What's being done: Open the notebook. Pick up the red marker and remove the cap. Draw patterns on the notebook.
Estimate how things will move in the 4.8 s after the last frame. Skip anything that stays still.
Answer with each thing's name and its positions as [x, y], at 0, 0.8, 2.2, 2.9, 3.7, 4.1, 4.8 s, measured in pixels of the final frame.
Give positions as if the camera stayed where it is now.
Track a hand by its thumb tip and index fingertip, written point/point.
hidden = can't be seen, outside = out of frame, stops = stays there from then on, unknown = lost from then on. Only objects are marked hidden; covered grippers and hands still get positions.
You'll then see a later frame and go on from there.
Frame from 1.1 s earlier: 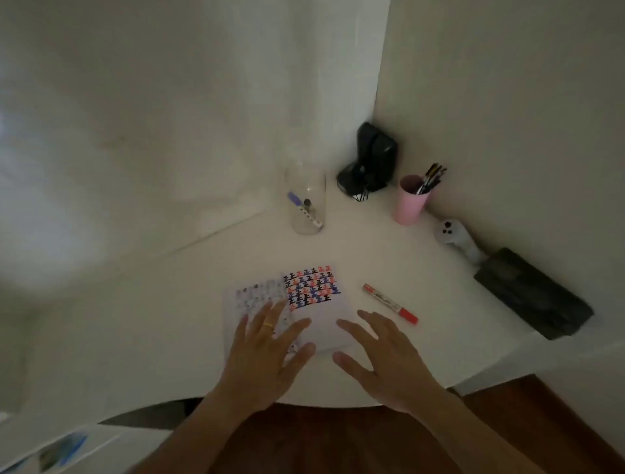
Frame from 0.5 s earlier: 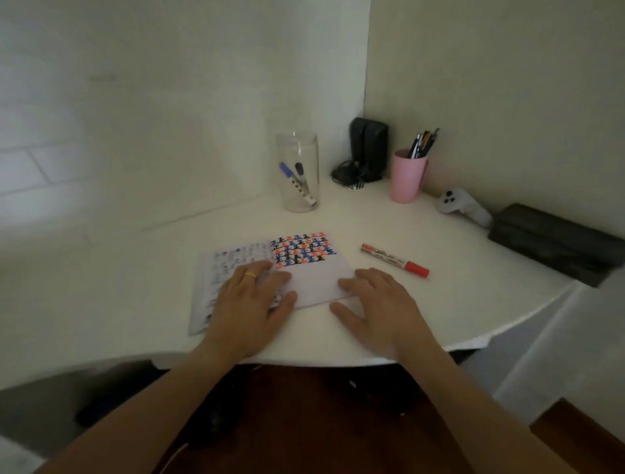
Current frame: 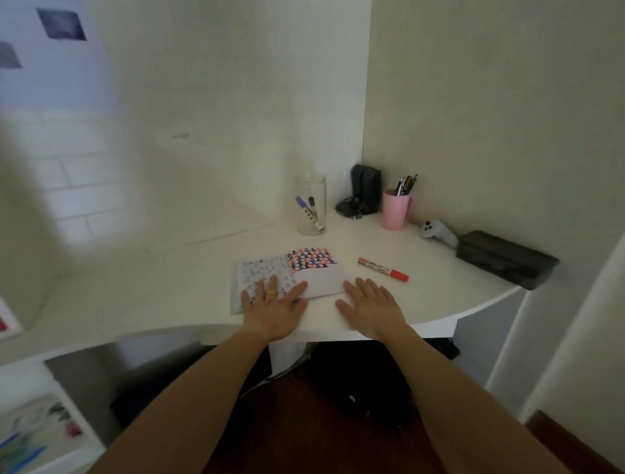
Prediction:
red marker with white barrel: [379, 268] [345, 249] [339, 233] [357, 242] [356, 251] stops
red marker cap: [399, 277] hidden [325, 249] [309, 263] stops
left hand: [305, 299]/[303, 282] [311, 254]/[304, 249] [315, 233]/[312, 247] [309, 254]/[310, 255] [312, 261]/[309, 258] stops
right hand: [340, 299]/[347, 279] [344, 248]/[337, 235] [325, 230]/[321, 238] [337, 245]/[336, 243] [337, 258]/[334, 258] stops

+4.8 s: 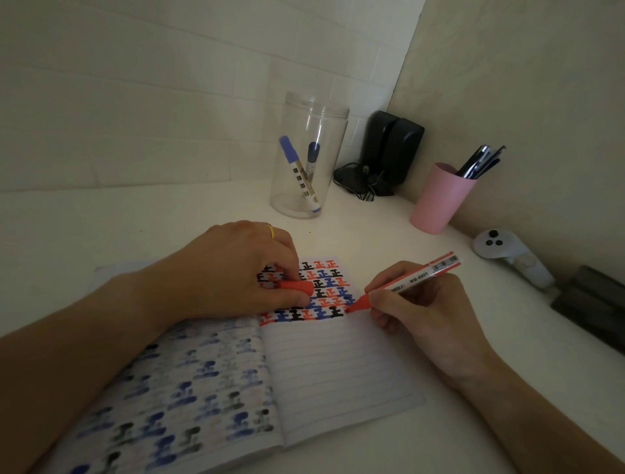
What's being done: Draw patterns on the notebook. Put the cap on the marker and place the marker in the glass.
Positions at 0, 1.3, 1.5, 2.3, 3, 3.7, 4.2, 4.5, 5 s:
red marker with white barrel: [406, 281] [378, 225] [370, 225] [346, 240] [341, 240] [373, 47] [314, 138] [310, 167] [310, 167]
red marker cap: [296, 287] [290, 288] [278, 238] [278, 224] [283, 222] [327, 38] [305, 163] [290, 183] [290, 183]
left hand: [318, 297]/[304, 284] [321, 287]/[309, 275] [297, 239]/[302, 228] [286, 227]/[291, 206] [288, 211]/[296, 210] [235, 170]/[228, 141] [234, 180]/[233, 158] [237, 182]/[235, 166] [244, 417]/[236, 345]
right hand: [370, 295]/[367, 296] [377, 213]/[370, 203] [371, 217]/[364, 205] [340, 228]/[332, 224] [340, 229]/[324, 215] [380, 24]/[382, 13] [328, 80]/[324, 82] [341, 103]/[344, 92] [398, 368]/[395, 327]

